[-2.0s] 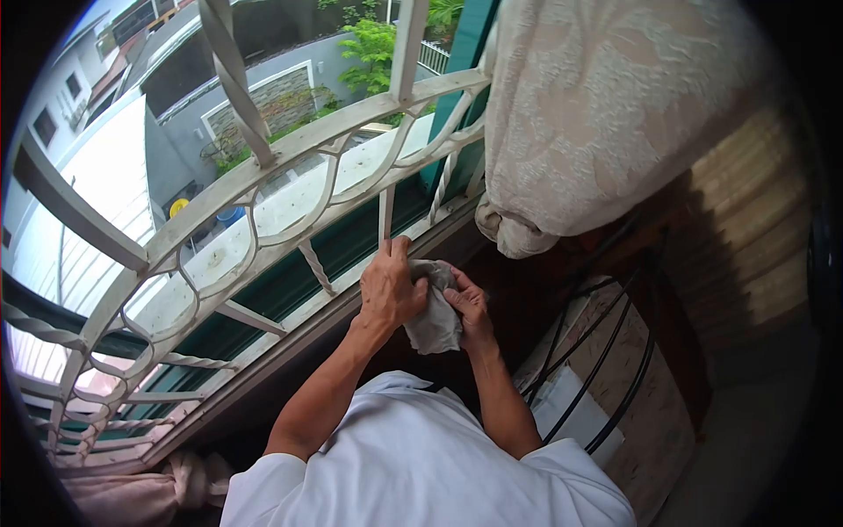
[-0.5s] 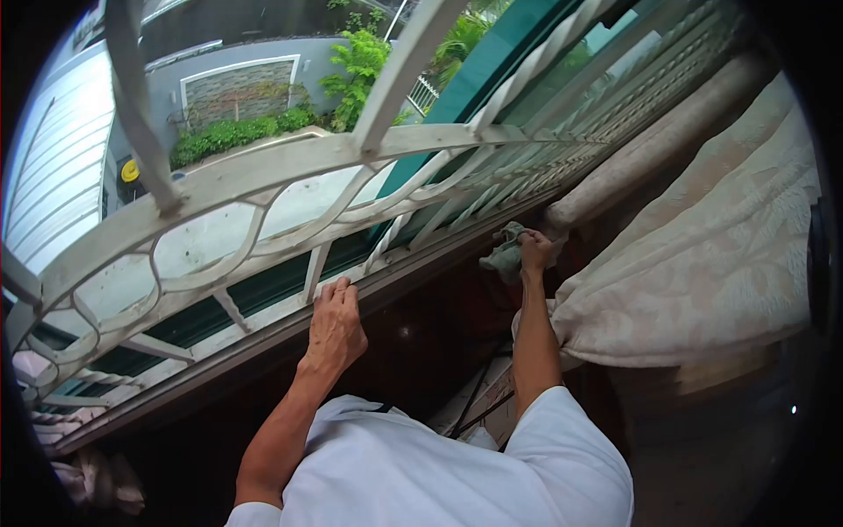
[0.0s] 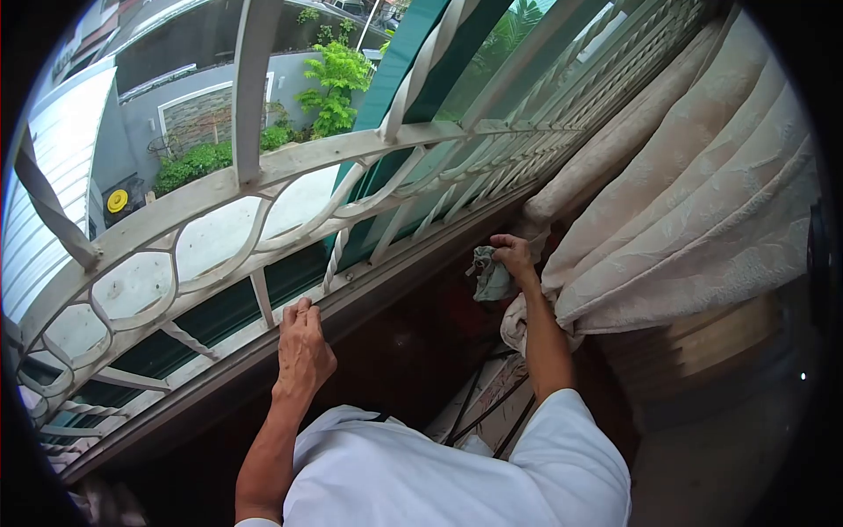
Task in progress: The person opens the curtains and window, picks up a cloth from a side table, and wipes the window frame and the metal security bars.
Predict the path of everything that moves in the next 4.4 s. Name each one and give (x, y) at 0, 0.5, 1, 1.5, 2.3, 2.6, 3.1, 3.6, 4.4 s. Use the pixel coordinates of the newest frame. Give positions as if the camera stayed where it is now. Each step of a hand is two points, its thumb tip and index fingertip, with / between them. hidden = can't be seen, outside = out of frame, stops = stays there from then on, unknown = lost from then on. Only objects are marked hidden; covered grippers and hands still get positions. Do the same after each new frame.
grey cleaning cloth: (491, 274) (387, 287) (346, 310) (336, 312) (290, 313) (287, 335) (341, 310) (358, 277) (298, 341)
left hand: (315, 335)/(316, 307) (311, 337)/(315, 308) (314, 339)/(314, 316) (316, 342)/(315, 319) (274, 369)/(268, 341) (257, 374)/(246, 341) stops
right hand: (493, 250)/(490, 237) (393, 277)/(391, 260) (353, 280)/(352, 267) (337, 290)/(338, 274) (291, 316)/(284, 299) (296, 313)/(290, 297) (342, 294)/(344, 280) (357, 273)/(360, 262) (294, 309)/(289, 294)

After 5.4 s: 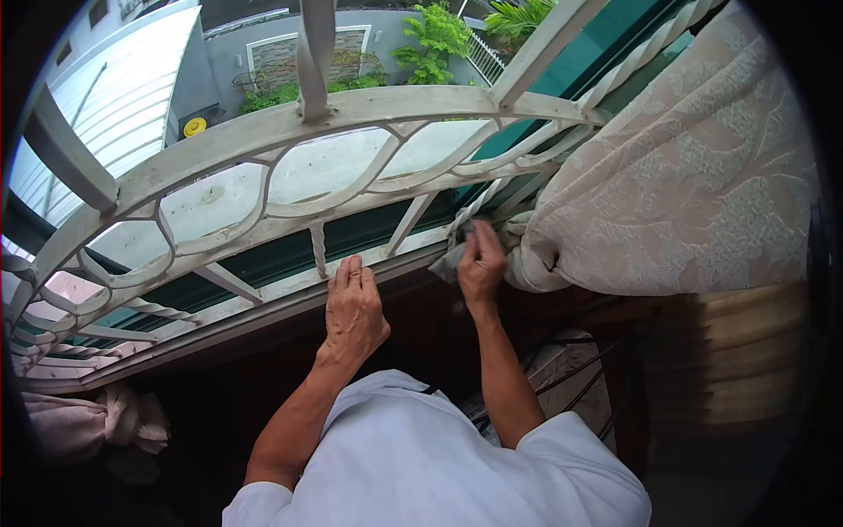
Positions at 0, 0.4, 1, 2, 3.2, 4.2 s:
grey cleaning cloth: (453, 253) (433, 226) (396, 286) (418, 347) (85, 476) (282, 426)
left hand: (364, 300)/(364, 267) (367, 301)/(365, 267) (367, 304)/(364, 268) (388, 341)/(390, 346) unknown
right hand: (476, 235)/(478, 228) (435, 236)/(435, 222) (397, 282)/(399, 267) (453, 337)/(444, 319) unknown

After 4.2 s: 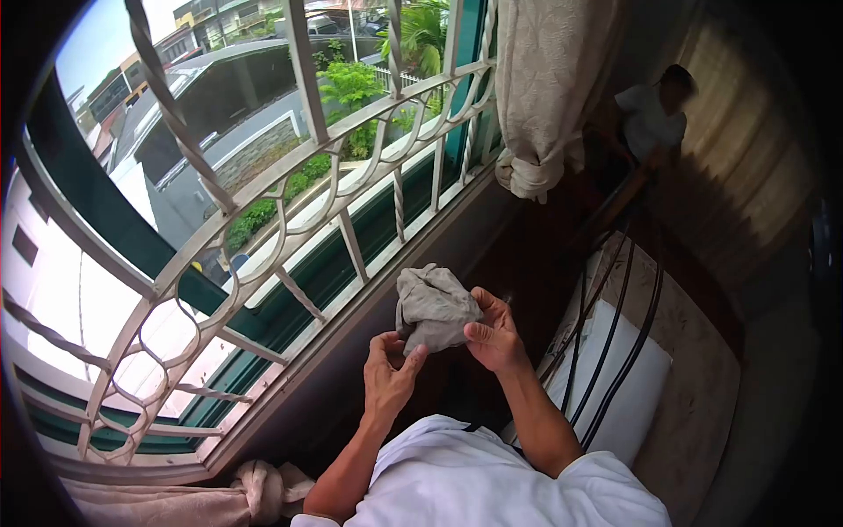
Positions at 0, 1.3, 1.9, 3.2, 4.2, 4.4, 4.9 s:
grey cleaning cloth: (433, 308) (497, 215) (512, 156) (493, 170) (479, 228) (431, 282) (335, 279)
left hand: (422, 346)/(400, 335) (454, 245)/(450, 231) (427, 247)/(429, 247) (444, 241)/(447, 241) (419, 296)/(420, 291) (422, 300)/(409, 289) (353, 303)/(329, 281)
right hand: (468, 323)/(467, 304) (494, 177)/(484, 180) (506, 144)/(507, 137) (494, 162)/(486, 157) (480, 206)/(472, 199) (441, 259)/(430, 245) (438, 318)/(426, 289)

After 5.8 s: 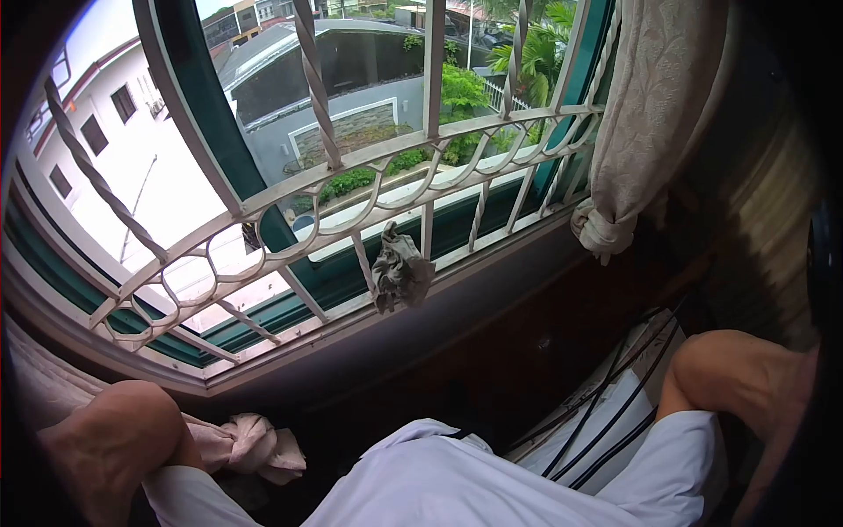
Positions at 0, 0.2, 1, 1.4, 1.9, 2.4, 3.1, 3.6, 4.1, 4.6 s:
grey cleaning cloth: (400, 270) (400, 270) (400, 270) (400, 270) (410, 285) (494, 331) (474, 316) (462, 313) (490, 325) (457, 346)

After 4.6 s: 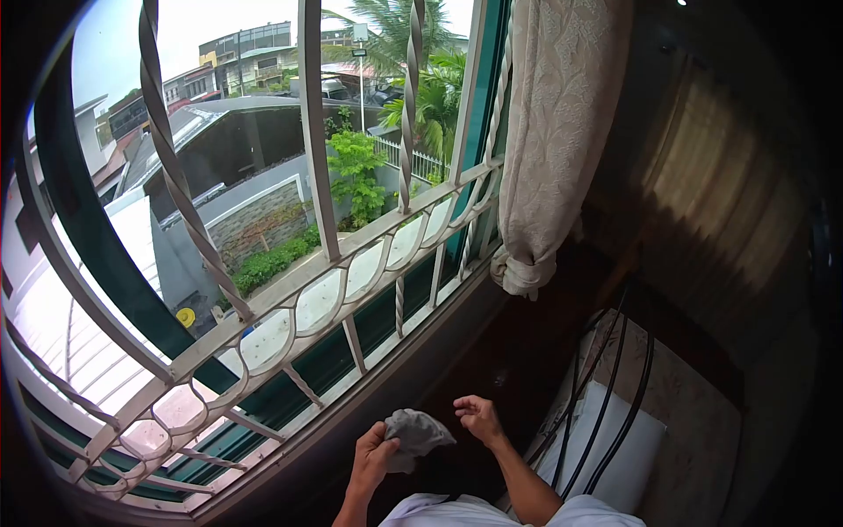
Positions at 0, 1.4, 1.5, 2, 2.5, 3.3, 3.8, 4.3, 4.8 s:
grey cleaning cloth: (415, 436) outside (140, 526) hidden hidden (103, 501) (124, 504) (117, 487) (78, 459)
right hand: (456, 411)/(443, 400) (285, 418)/(263, 360) (255, 386)/(253, 336) (229, 353)/(215, 321) (147, 389)/(151, 338) (143, 423)/(144, 352) (160, 503)/(126, 476) (166, 502)/(127, 474) (120, 461)/(94, 434)

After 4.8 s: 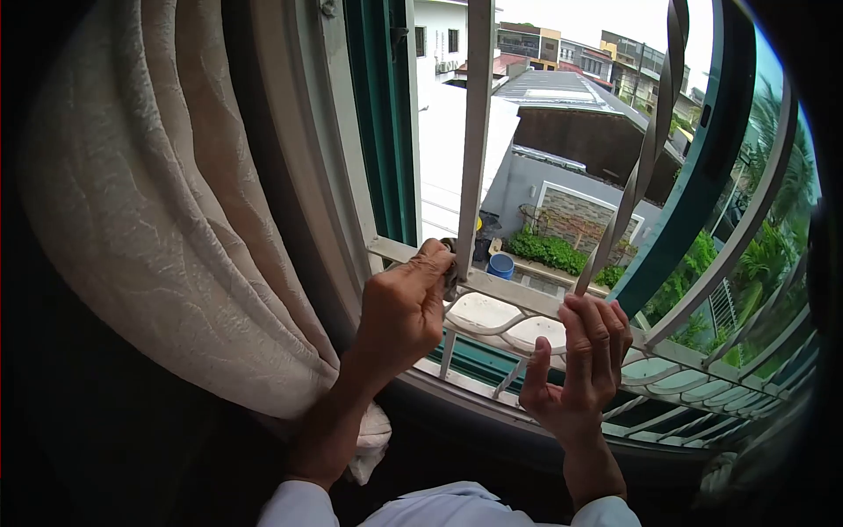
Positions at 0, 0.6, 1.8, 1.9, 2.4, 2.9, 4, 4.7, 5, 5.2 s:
grey cleaning cloth: (449, 269) (413, 248) (515, 285) (547, 300) (592, 316) (636, 332) (576, 425) (610, 432) (688, 358) (653, 392)
left hand: (421, 268)/(432, 243) (397, 274)/(413, 233) (498, 332)/(521, 277) (520, 344)/(545, 290) (574, 348)/(605, 302) (615, 364)/(642, 319) (562, 410)/(566, 392) (578, 407)/(596, 375) (530, 328)/(553, 281) (510, 317)/(537, 260)
right hand: (544, 344)/(563, 308) (548, 348)/(583, 295) (566, 348)/(594, 302) (565, 347)/(595, 301) (644, 369)/(682, 326) (639, 380)/(674, 329) (588, 421)/(591, 407) (615, 431)/(653, 418) (667, 366)/(681, 327) (669, 376)/(687, 333)

